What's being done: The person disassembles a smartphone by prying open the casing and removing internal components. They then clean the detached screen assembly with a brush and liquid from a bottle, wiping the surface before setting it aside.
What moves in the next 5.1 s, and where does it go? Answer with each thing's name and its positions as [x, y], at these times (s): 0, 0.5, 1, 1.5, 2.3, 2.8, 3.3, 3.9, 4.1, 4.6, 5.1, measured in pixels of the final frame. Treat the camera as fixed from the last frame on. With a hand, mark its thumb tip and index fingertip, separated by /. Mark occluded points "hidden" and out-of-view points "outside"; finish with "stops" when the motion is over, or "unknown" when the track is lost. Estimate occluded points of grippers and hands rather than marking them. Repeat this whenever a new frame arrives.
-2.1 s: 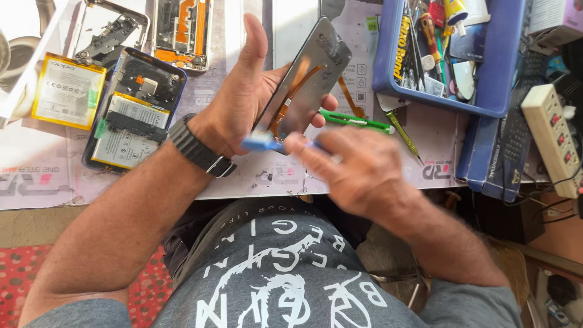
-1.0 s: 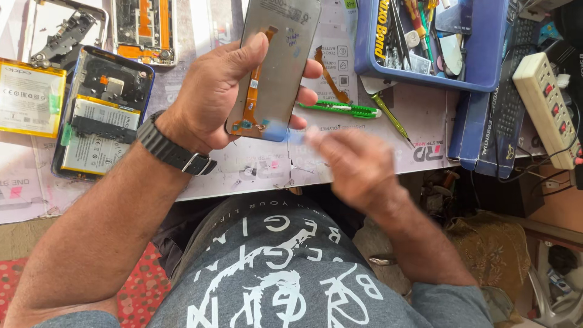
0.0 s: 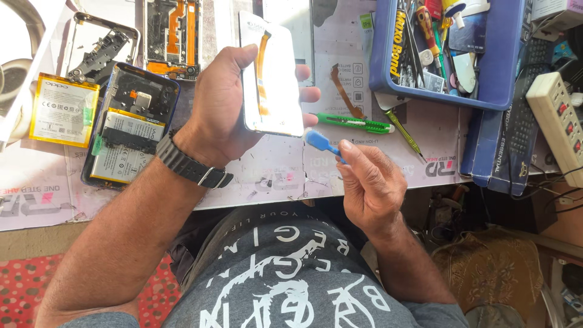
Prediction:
phone screen assembly with orange flex cable: [271, 75] [272, 74] [278, 76] [317, 97] [330, 107] [326, 115] [332, 116] [337, 120] [326, 121] [244, 142] [257, 142]
blue toothbrush: [337, 152] [320, 148] [330, 150] [376, 95] [376, 80] [350, 105] [350, 107] [350, 118] [421, 104] [347, 133] [354, 119]
left hand: [248, 49]/[293, 50] [250, 49]/[292, 49] [250, 51]/[293, 52] [283, 71]/[330, 79] [269, 55]/[333, 90] [277, 62]/[335, 96] [282, 66]/[334, 93] [279, 62]/[335, 92] [270, 66]/[326, 89] [178, 81]/[263, 94] [247, 120]/[275, 119]
right hand: [335, 161]/[343, 142] [321, 153]/[320, 134] [338, 154]/[336, 139] [389, 111]/[380, 91] [376, 102]/[373, 76] [372, 115]/[366, 91] [366, 117]/[363, 91] [380, 118]/[378, 101] [413, 116]/[426, 90] [347, 144]/[350, 123] [349, 137]/[346, 112]

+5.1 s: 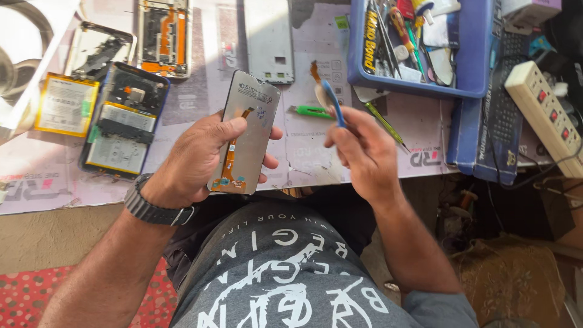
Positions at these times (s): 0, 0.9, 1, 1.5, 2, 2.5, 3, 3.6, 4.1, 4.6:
phone screen assembly with orange flex cable: [243, 132] [189, 118] [212, 130] [250, 141] [256, 144] [255, 138] [234, 164] stops
blue toothbrush: [340, 117] [316, 109] [320, 101] [279, 104] [275, 95] [294, 89] [308, 117] [306, 121] [303, 44] outside
clear spray bottle: hidden hidden hidden hidden hidden hidden hidden hidden [219, 44] [213, 16]
left hand: [239, 119]/[267, 120] [180, 123]/[191, 108] [205, 134]/[216, 114] [250, 140]/[252, 117] [258, 134]/[249, 114] [252, 134]/[247, 127] [214, 138]/[189, 115] [71, 107]/outside [248, 81]/outside [247, 50]/outside
right hand: [336, 133]/[333, 112] [313, 111]/[319, 102] [313, 104]/[319, 96] [263, 126]/[263, 110] [261, 122]/[264, 114] [294, 109]/[286, 99] [307, 125]/[308, 113] [306, 139]/[304, 122] [289, 72]/[307, 51] [298, 0]/outside

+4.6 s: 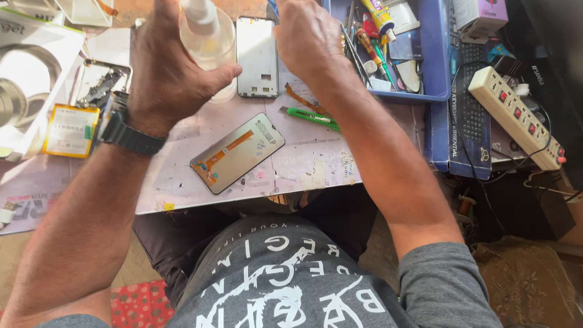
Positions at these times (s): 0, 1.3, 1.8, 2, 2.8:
blue toothbrush: [274, 7] [253, 82] [247, 87] stops
clear spray bottle: [207, 38] [216, 66] [220, 68] [221, 71] [216, 71]
left hand: [236, 66]/outside [214, 21]/[217, 7] [206, 2]/outside [209, 7]/outside [204, 5]/outside
right hand: [280, 28]/[284, 11] [251, 100]/[248, 56] [245, 101]/[252, 48] [242, 102]/[250, 48] [244, 104]/[255, 51]

